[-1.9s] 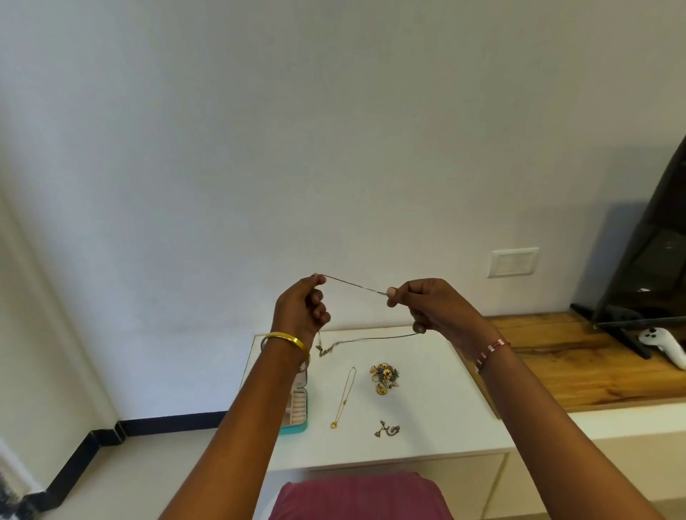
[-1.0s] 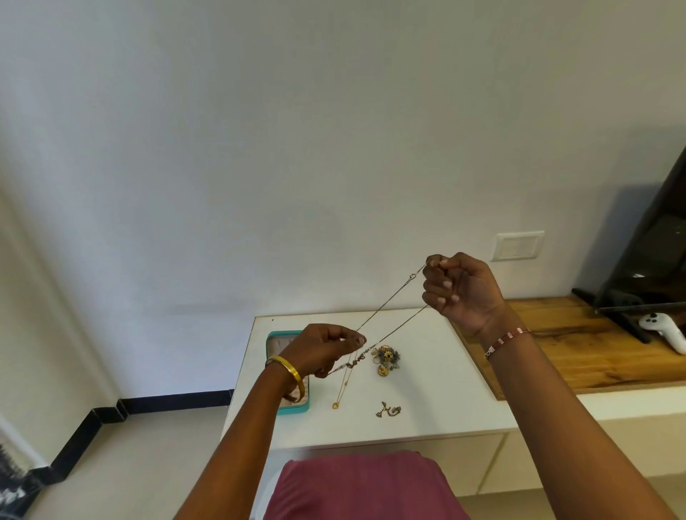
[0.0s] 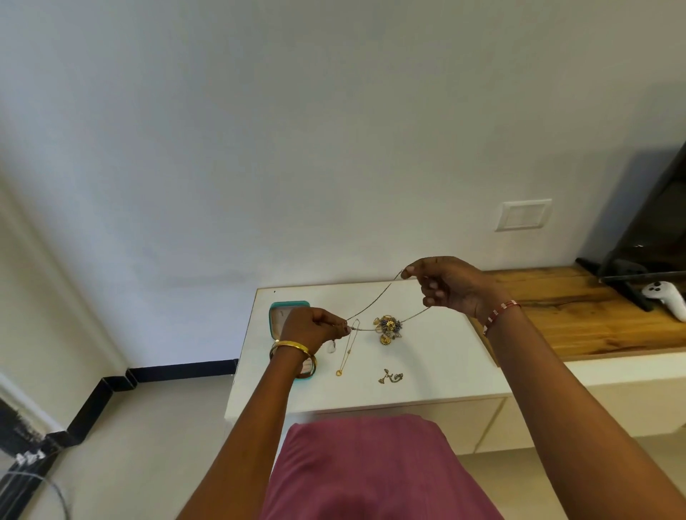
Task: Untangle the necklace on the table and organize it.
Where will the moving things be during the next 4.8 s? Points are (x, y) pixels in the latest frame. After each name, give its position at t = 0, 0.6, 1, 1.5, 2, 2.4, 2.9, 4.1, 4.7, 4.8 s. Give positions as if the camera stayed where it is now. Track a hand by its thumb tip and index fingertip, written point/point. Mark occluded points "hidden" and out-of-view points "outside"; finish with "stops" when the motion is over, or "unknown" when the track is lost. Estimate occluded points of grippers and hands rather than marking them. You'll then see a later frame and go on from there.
thin necklace with script-letter pendant: (374, 313) (371, 302) (357, 311) (354, 327) (351, 334) (348, 340) (339, 341) stops
left hand: (347, 322)/(343, 319) (321, 327)/(322, 321) (304, 326)/(312, 323) (312, 350)/(319, 348) (322, 373)/(323, 371) (324, 377)/(324, 376) (325, 374)/(323, 372) (361, 384)/(365, 377) (364, 375)/(370, 369) (368, 367)/(374, 359)
right hand: (409, 271)/(403, 278) (421, 266)/(420, 272) (412, 273)/(410, 275) (401, 281)/(396, 282) (382, 293)/(380, 295) (371, 301)/(369, 302) (356, 307)/(353, 307) (402, 376)/(401, 371) (401, 368)/(400, 368) (397, 361)/(396, 359)

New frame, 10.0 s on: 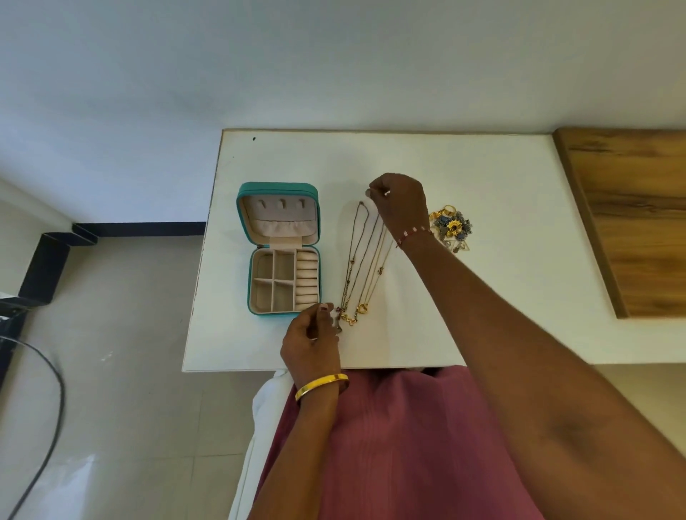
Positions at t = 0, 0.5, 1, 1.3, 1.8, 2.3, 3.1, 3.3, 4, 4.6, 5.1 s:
left hand: (318, 307)/(323, 301) (264, 321)/(260, 308) (259, 320)/(248, 303) (266, 318)/(255, 302) (345, 318)/(354, 306) (391, 322)/(403, 316) (374, 315)/(386, 308) (353, 312)/(361, 302) (345, 317)/(350, 297) (363, 314)/(371, 300) (362, 316)/(368, 301)
right hand: (370, 190)/(372, 190) (329, 299)/(330, 285) (318, 293)/(322, 272) (325, 282)/(328, 263) (420, 307)/(415, 300) (442, 282)/(445, 264) (407, 288)/(399, 269) (391, 324)/(374, 294) (398, 347)/(375, 315) (396, 236)/(402, 229) (403, 227)/(398, 216)

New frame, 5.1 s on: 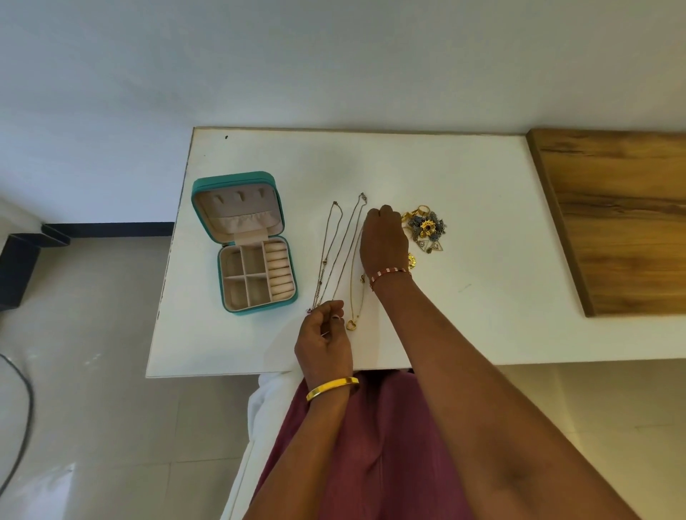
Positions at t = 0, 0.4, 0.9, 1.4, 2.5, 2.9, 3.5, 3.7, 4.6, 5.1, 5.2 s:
gold necklace with heart pendant: (359, 273) (358, 283) (412, 393) hidden hidden hidden hidden hidden hidden hidden hidden
left hand: (333, 317)/(339, 302) (332, 318)/(341, 302) (339, 316)/(350, 281) (365, 360)/(426, 409) unknown
right hand: (377, 227)/(372, 216) (376, 230)/(366, 229) (393, 262)/(390, 289) (504, 359)/(505, 414) unknown

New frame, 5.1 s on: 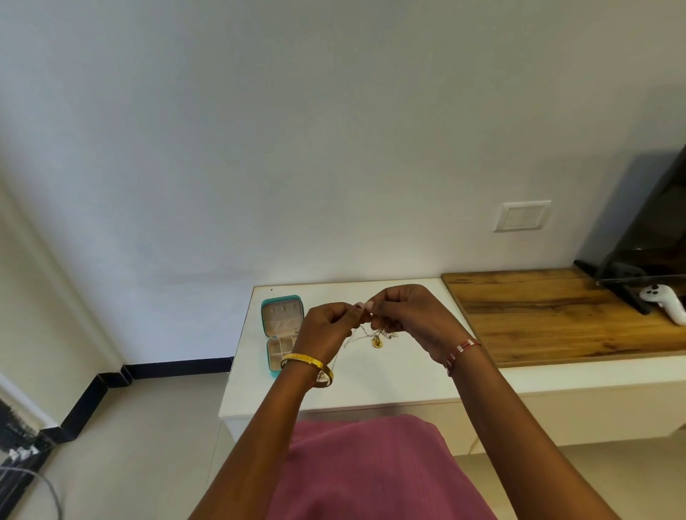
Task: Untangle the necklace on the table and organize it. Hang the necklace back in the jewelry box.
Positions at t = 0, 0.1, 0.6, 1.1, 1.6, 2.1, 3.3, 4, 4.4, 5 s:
gold necklace with heart pendant: (363, 327) (363, 327) (361, 316) (358, 315) (318, 334) (299, 319) stops
left hand: (357, 302)/(369, 310) (355, 301)/(365, 312) (330, 287)/(337, 304) (337, 299)/(350, 302) (300, 324)/(310, 325) (284, 315)/(286, 319) (268, 318)/(250, 311) (272, 322)/(260, 315) stops
right hand: (367, 303)/(361, 312) (369, 305)/(363, 313) (363, 309)/(361, 316) (374, 296)/(375, 305) (325, 321)/(325, 322) (304, 306)/(306, 309) (290, 304)/(296, 304) (295, 304)/(300, 303) (297, 305)/(303, 304) (302, 310)/(306, 306)

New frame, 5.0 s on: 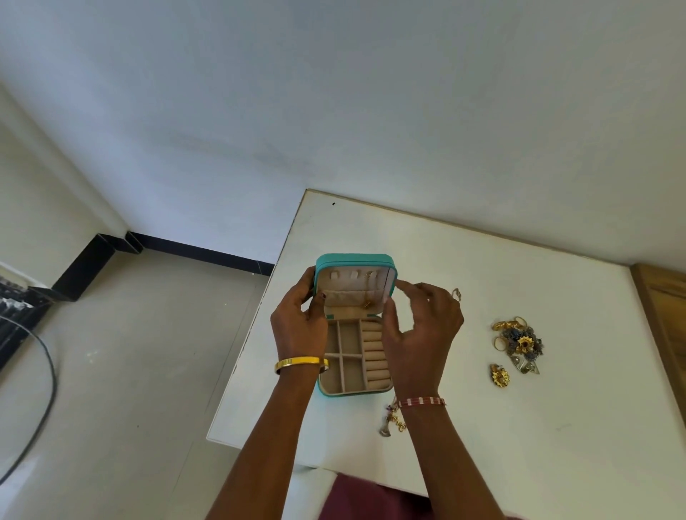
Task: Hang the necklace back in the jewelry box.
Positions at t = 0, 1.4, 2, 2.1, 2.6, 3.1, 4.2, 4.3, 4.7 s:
thin necklace with script-letter pendant: (399, 419) (433, 361) (438, 390) (438, 390) (437, 387) (437, 380) outside outside outside
left hand: (327, 289)/(310, 265) (373, 408)/(372, 388) (382, 415)/(384, 398) (383, 417)/(387, 399) (390, 417)/(398, 402) (390, 416)/(399, 403) outside outside outside
right hand: (392, 295)/(398, 282) (405, 446)/(404, 430) (445, 449)/(442, 429) (452, 430)/(453, 412) (434, 389)/(437, 380) (438, 387)/(438, 383) (594, 514)/(566, 506) outside outside

